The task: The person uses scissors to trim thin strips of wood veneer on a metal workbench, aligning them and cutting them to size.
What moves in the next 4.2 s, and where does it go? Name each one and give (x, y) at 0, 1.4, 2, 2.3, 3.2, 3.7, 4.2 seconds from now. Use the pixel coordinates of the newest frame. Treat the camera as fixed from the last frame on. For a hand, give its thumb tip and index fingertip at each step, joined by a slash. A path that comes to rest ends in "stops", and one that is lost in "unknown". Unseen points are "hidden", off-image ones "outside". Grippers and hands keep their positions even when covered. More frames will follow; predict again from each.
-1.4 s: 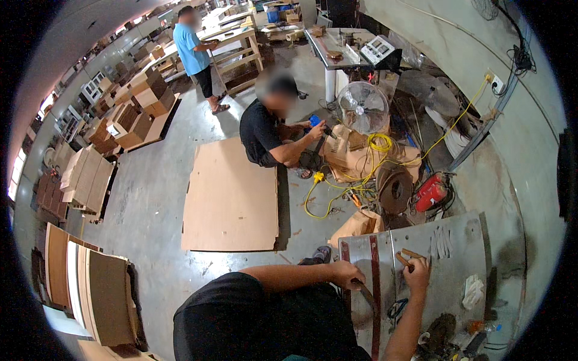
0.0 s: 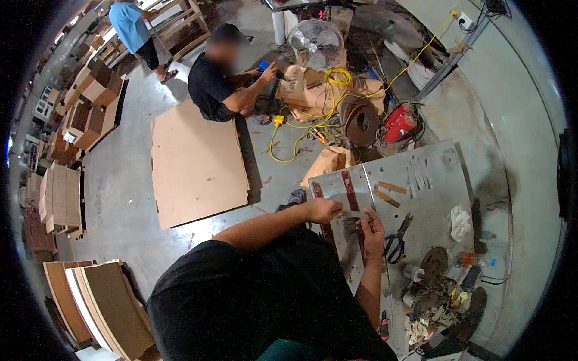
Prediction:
long brown veneer strip: (354, 215) (363, 216) (352, 216) (355, 212) (371, 210) (372, 200) (373, 199)
left hand: (341, 214)/(336, 213) (340, 216)/(344, 212) (336, 216)/(337, 210) (342, 217)/(343, 210) (355, 207)/(358, 198) (357, 197)/(359, 191) (358, 195)/(361, 189)
right hand: (365, 220)/(366, 211) (379, 221)/(385, 209) (365, 219)/(375, 210) (360, 209)/(369, 198) (389, 223)/(392, 222) (383, 242)/(392, 237) (386, 248)/(400, 245)

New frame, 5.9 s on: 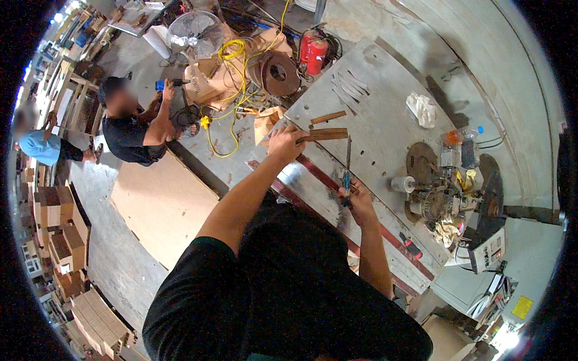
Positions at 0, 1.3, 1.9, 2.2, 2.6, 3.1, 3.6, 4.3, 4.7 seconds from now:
blue-handled scissors: (347, 176) (320, 173) (321, 168) (318, 171) (318, 173) (318, 171) (320, 172) (323, 166) (328, 167)
long brown veneer strip: (323, 137) (330, 137) (331, 138) (334, 135) (335, 137) (333, 137) (334, 135) (326, 134) (284, 142)
left hand: (304, 144)/(306, 135) (311, 145)/(313, 134) (314, 144)/(316, 134) (315, 142)/(317, 132) (317, 145)/(319, 134) (317, 145)/(319, 133) (316, 144)/(318, 133) (316, 142)/(316, 133) (290, 145)/(287, 139)
right hand: (340, 188)/(343, 183) (318, 179)/(319, 179) (319, 171)/(322, 170) (321, 168)/(323, 168) (321, 172)/(324, 170) (322, 170)/(325, 171) (323, 169)/(327, 169) (323, 169)/(329, 172) (329, 165)/(328, 166)

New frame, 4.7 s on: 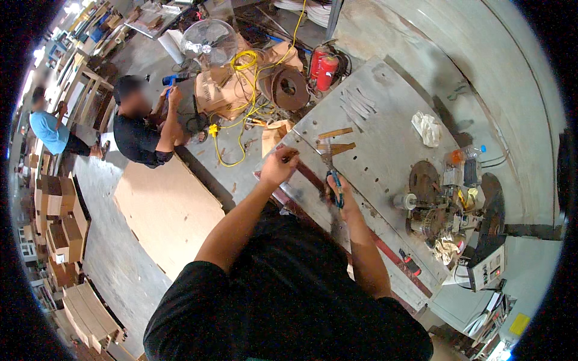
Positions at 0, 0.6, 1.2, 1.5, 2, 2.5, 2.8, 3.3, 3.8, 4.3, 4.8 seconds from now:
blue-handled scissors: (334, 179) (352, 190) stops
long brown veneer strip: (291, 155) (290, 174) (298, 187) (297, 183) (297, 183) (298, 184) (298, 182) (299, 164) (314, 161) (326, 143) (323, 144)
short brown veneer strip: (332, 146) (332, 146) (326, 146) (328, 134) (327, 139) (328, 137) (326, 128) (333, 126) stops
short brown veneer strip: (341, 150) (341, 150) (341, 150) (341, 150) (341, 150) (328, 146) (325, 134) (335, 132) stops
left hand: (297, 158)/(294, 152) (298, 178)/(296, 170) (304, 189)/(303, 183) (306, 188)/(304, 182) (303, 187)/(301, 181) (303, 188)/(303, 181) (302, 187)/(303, 180) (297, 172)/(294, 154) (297, 174)/(296, 166) (313, 143)/(310, 139) (310, 141)/(306, 148)
right hand: (334, 180)/(332, 181) (353, 167)/(354, 159) (344, 152)/(343, 149) (337, 128)/(337, 122) (338, 142)/(338, 135) (335, 150)/(335, 141) (335, 138)/(334, 130) (312, 164)/(311, 156) (333, 155)/(331, 154) (348, 146)/(351, 138) (339, 140)/(342, 133)

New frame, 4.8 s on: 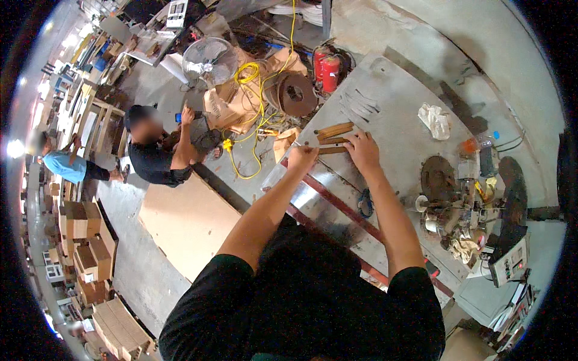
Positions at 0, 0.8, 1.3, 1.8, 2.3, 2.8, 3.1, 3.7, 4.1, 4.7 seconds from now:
blue-handled scissors: (365, 202) (365, 202) (365, 202) (365, 202) (365, 202) (367, 196) (367, 195) (365, 198) (306, 213) (319, 202)
long brown veneer strip: (331, 151) (334, 150) (336, 150) (333, 150) (333, 149) (322, 178) (313, 182) (289, 168) (289, 160) (325, 163)
left hand: (317, 149)/(315, 156) (317, 151)/(311, 150) (315, 150)/(308, 142) (316, 149)/(311, 152) (320, 149)/(314, 153) (319, 168)/(319, 168) (317, 175)/(320, 176) (303, 161)/(307, 163) (293, 159)/(295, 160) (319, 160)/(319, 158)
right hand: (346, 146)/(348, 137) (357, 149)/(361, 141) (355, 151)/(358, 145) (356, 150)/(360, 145) (357, 149)/(362, 146) (379, 187)/(395, 181) (380, 201)/(396, 192) (382, 199)/(383, 191) (333, 211)/(333, 198) (350, 197)/(336, 190)

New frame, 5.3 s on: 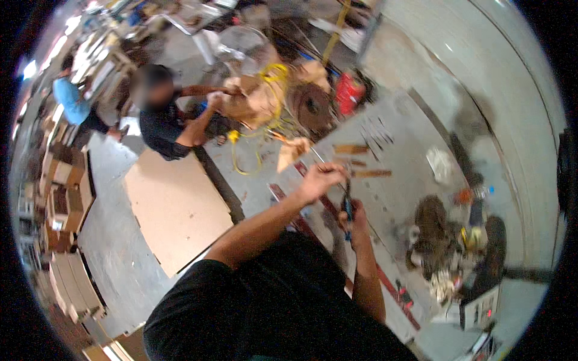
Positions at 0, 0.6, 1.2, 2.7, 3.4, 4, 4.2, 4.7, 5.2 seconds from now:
blue-handled scissors: (348, 208) (358, 205) (347, 219) (342, 225) stops
long brown veneer strip: (372, 173) (372, 173) (372, 173) (341, 174) (343, 149) (353, 161) (345, 161) (346, 170) (343, 169)
short brown veneer strip: (350, 147) (350, 147) (350, 147) (350, 147) hidden hidden hidden (346, 159) (343, 159)
left hand: (344, 177)/(346, 175) (357, 171)/(355, 172) (301, 175)/(303, 176) (246, 208)/(247, 209) (244, 216)/(242, 217) (256, 208)/(255, 208) (253, 213)/(252, 214) (250, 220)/(249, 220) (251, 221)/(251, 221)
right hand: (349, 207)/(346, 203) (369, 202)/(358, 206) (355, 207)/(344, 209) (344, 179)/(346, 169) (354, 149)/(356, 142) (354, 168)/(359, 165) (353, 173)/(359, 171) (353, 168)/(358, 163) (350, 177)/(355, 173)

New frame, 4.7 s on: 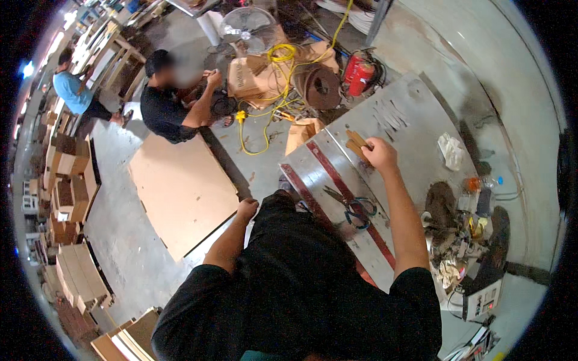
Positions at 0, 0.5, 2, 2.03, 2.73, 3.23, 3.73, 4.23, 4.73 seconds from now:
long brown veneer strip: (357, 150) (353, 149) (352, 139) (352, 138) (359, 142) stops
short brown veneer strip: (356, 138) (353, 138) hidden hidden (374, 139) hidden hidden hidden hidden
left hand: (257, 203)/(256, 203) (258, 203)/(258, 203) (263, 201)/(263, 201) (263, 201)/(263, 200) (257, 206)/(258, 205) (244, 216)/(243, 217) (243, 192)/(243, 192) (252, 191)/(251, 195) (269, 202)/(266, 206)
right hand: (362, 148)/(367, 142) (359, 157)/(364, 152) (355, 159)/(359, 156) (355, 158)/(359, 155) (375, 150)/(376, 144) (378, 133)/(382, 121) (309, 196)/(309, 190) (326, 241)/(328, 237) (348, 235)/(349, 230)

